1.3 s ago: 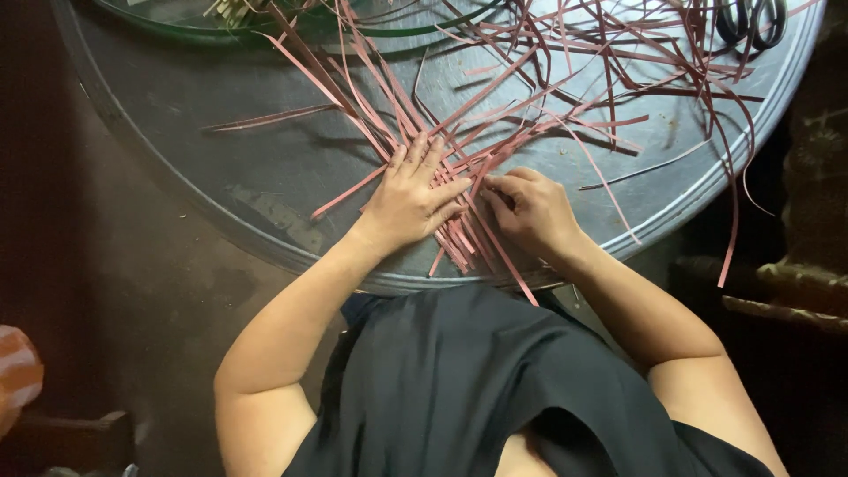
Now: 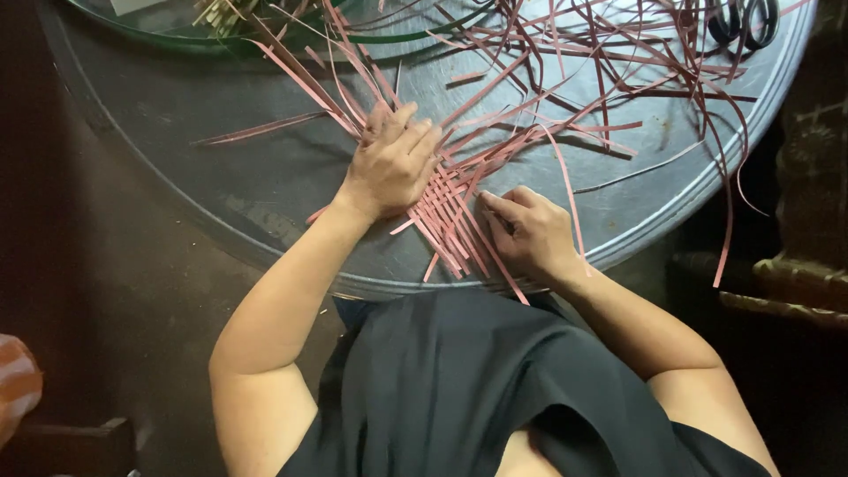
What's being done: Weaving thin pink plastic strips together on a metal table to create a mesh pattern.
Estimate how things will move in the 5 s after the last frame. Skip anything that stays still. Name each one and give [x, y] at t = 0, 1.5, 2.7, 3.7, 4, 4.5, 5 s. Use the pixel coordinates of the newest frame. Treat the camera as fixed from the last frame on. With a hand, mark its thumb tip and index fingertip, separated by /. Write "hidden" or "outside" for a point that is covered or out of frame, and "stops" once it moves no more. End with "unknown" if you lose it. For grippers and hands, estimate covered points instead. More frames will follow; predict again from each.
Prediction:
left hand: [439, 157]/[444, 127] [439, 152]/[425, 152] [431, 272]/[427, 231] [422, 241]/[431, 225] [424, 237]/[430, 223] [413, 238]/[429, 220] [432, 233]/[425, 213]
right hand: [487, 213]/[481, 195] [480, 219]/[474, 204] [473, 195]/[463, 193] [468, 194]/[461, 196] [469, 191]/[462, 195] [462, 194]/[461, 195] [460, 227]/[450, 215]

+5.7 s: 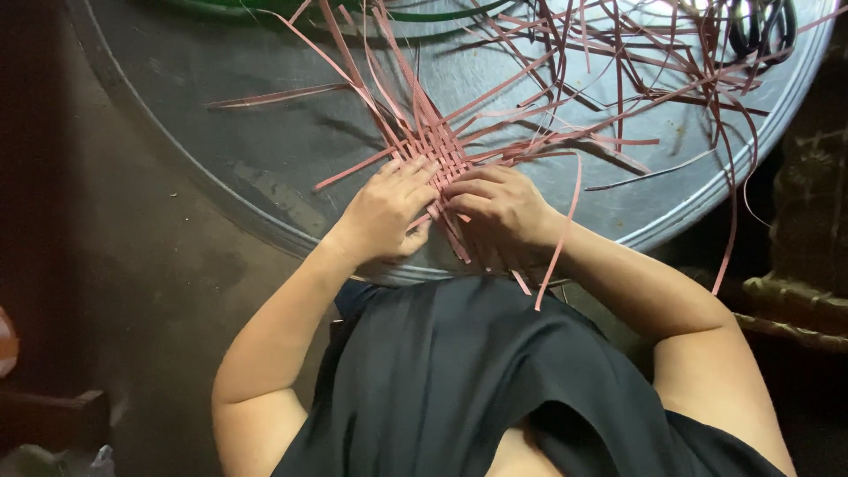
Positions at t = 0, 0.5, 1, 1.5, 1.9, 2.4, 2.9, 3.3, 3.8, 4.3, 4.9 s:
woven pink strip mesh: [432, 172] [433, 170] [432, 168] [433, 163] [431, 163] [432, 158] [433, 150] [434, 148] [436, 151] [426, 158] [424, 156]
left hand: [427, 222]/[434, 192] [426, 209]/[425, 198] [431, 217]/[435, 188] [436, 200]/[440, 172] [433, 205]/[435, 177] [433, 163]/[435, 148] [440, 161]/[442, 134] [445, 160]/[445, 136] [447, 164]/[446, 132] [421, 180]/[410, 164] [422, 185]/[402, 161]
right hand: [452, 208]/[448, 207] [452, 207]/[450, 208] [472, 190]/[465, 172] [463, 195]/[465, 152] [464, 193]/[460, 150] [459, 187]/[457, 151] [444, 192]/[451, 156] [445, 193]/[453, 155] [444, 192]/[451, 155] [436, 180]/[445, 147] [438, 180]/[444, 144]

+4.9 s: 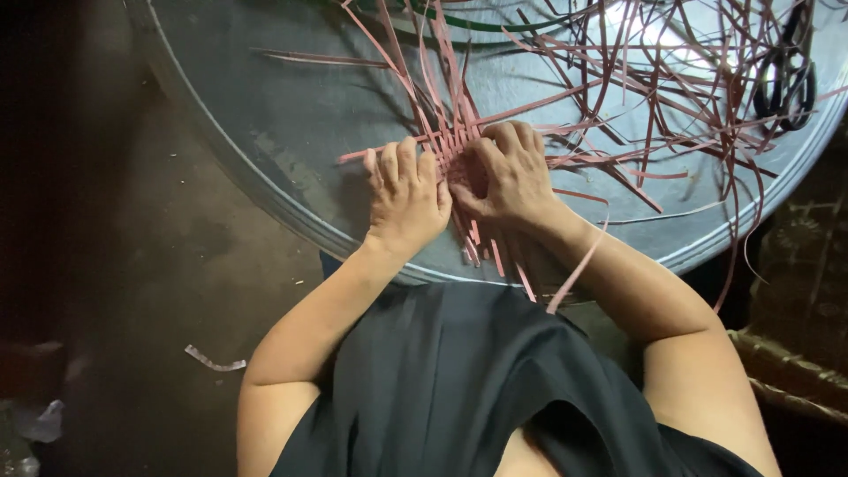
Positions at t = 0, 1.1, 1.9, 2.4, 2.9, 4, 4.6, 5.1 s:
left hand: [439, 190]/[426, 163] [439, 188]/[428, 167] [428, 169]/[419, 157] [452, 176]/[444, 165] [453, 176]/[438, 171] [449, 188]/[427, 164] [446, 186]/[424, 168] [446, 185]/[426, 137]
right hand: [457, 188]/[469, 154] [453, 188]/[461, 163] [486, 159]/[482, 153] [488, 157]/[476, 148] [482, 158]/[474, 150] [462, 176]/[465, 152] [456, 165]/[468, 151] [459, 167]/[458, 126]

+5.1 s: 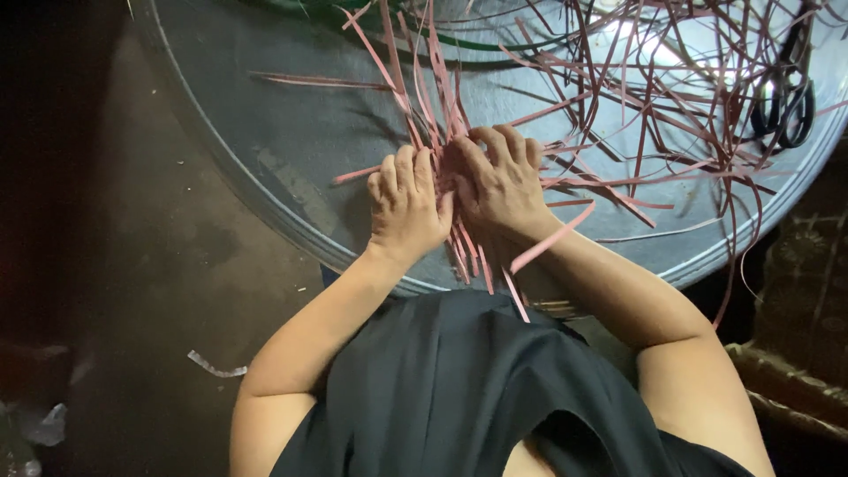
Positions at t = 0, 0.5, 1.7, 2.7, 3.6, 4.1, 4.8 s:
woven pink strip mesh: [447, 178] [444, 178] [445, 179] [451, 180] [446, 180] [446, 184] [481, 190]
left hand: [447, 197]/[426, 150] [445, 198]/[429, 149] [450, 188]/[430, 165] [441, 178]/[437, 160] [410, 191]/[421, 169] [441, 218]/[440, 209] [515, 208]/[526, 191]
right hand: [459, 180]/[458, 140] [456, 170]/[453, 145] [457, 179]/[464, 158] [484, 157]/[472, 147] [467, 196]/[470, 147] [470, 181]/[474, 138] [692, 106]/[676, 100]

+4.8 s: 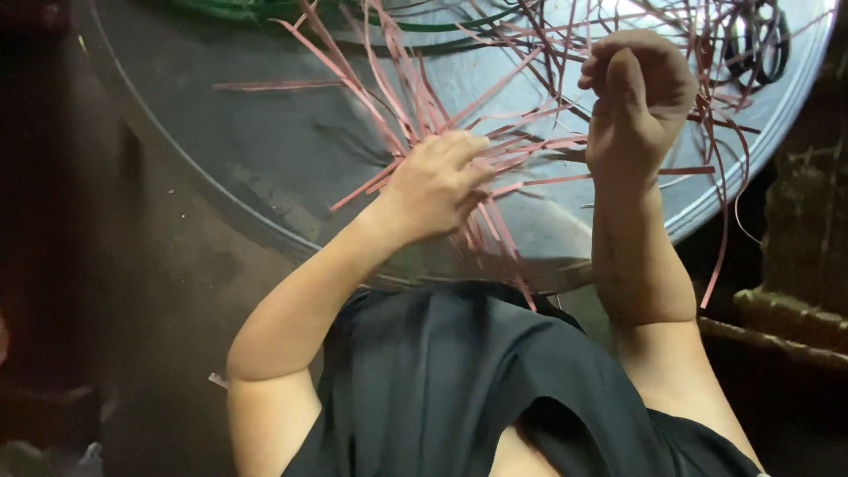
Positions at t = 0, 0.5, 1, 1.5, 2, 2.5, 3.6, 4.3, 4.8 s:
woven pink strip mesh: [441, 179] [448, 163] [437, 166] [434, 166] [432, 167] [432, 164] [440, 163] [434, 169] [434, 169]
single long pink plastic strip: hidden hidden hidden [477, 20] [507, 22] outside [511, 120] [478, 98] [537, 122]
left hand: [478, 191]/[486, 171] [468, 182]/[475, 165] [462, 187]/[466, 170] [461, 184]/[469, 169] [464, 181]/[465, 170] [443, 193]/[461, 173] [464, 187]/[468, 170] [493, 213]/[487, 191] [507, 191]/[502, 192]
right hand: [621, 58]/[607, 55] [538, 11]/[551, 12] [513, 57]/[514, 61] [488, 31]/[488, 42] [526, 32]/[532, 38] outside [516, 106]/[522, 69] [479, 73]/[480, 22] [530, 28]/[544, 38]

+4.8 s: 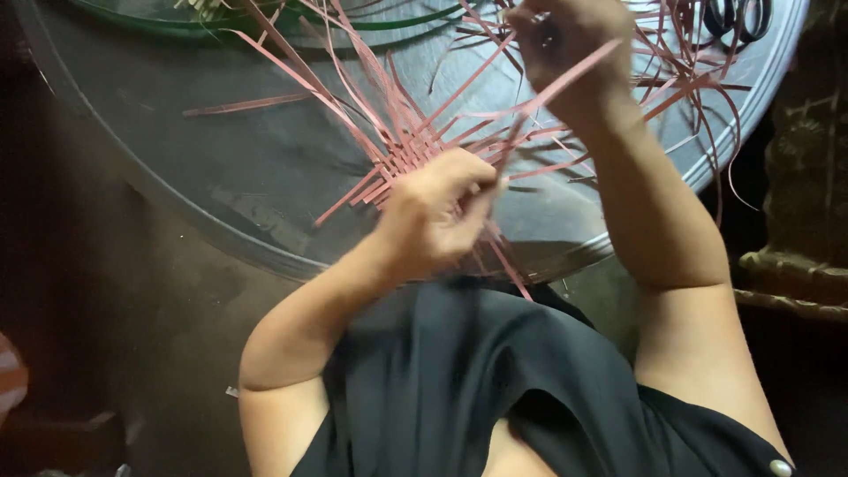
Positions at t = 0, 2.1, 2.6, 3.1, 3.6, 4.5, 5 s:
woven pink strip mesh: [419, 167] [430, 175] [433, 181] [422, 176] stops
single long pink plastic strip: [525, 111] [751, 305] [507, 195] [491, 212] [490, 215] [472, 224] [475, 227]
left hand: [497, 187]/[492, 188] [451, 177]/[456, 150] [453, 184]/[438, 167] [438, 212]/[440, 185] [423, 225]/[437, 191] [426, 221]/[419, 211] [427, 219]/[423, 208]
right hand: [513, 11]/[528, 21] [724, 311]/[720, 299] [489, 206]/[500, 193] [491, 194]/[466, 188] [489, 191]/[465, 191] [462, 200]/[449, 193] [462, 197]/[450, 196]

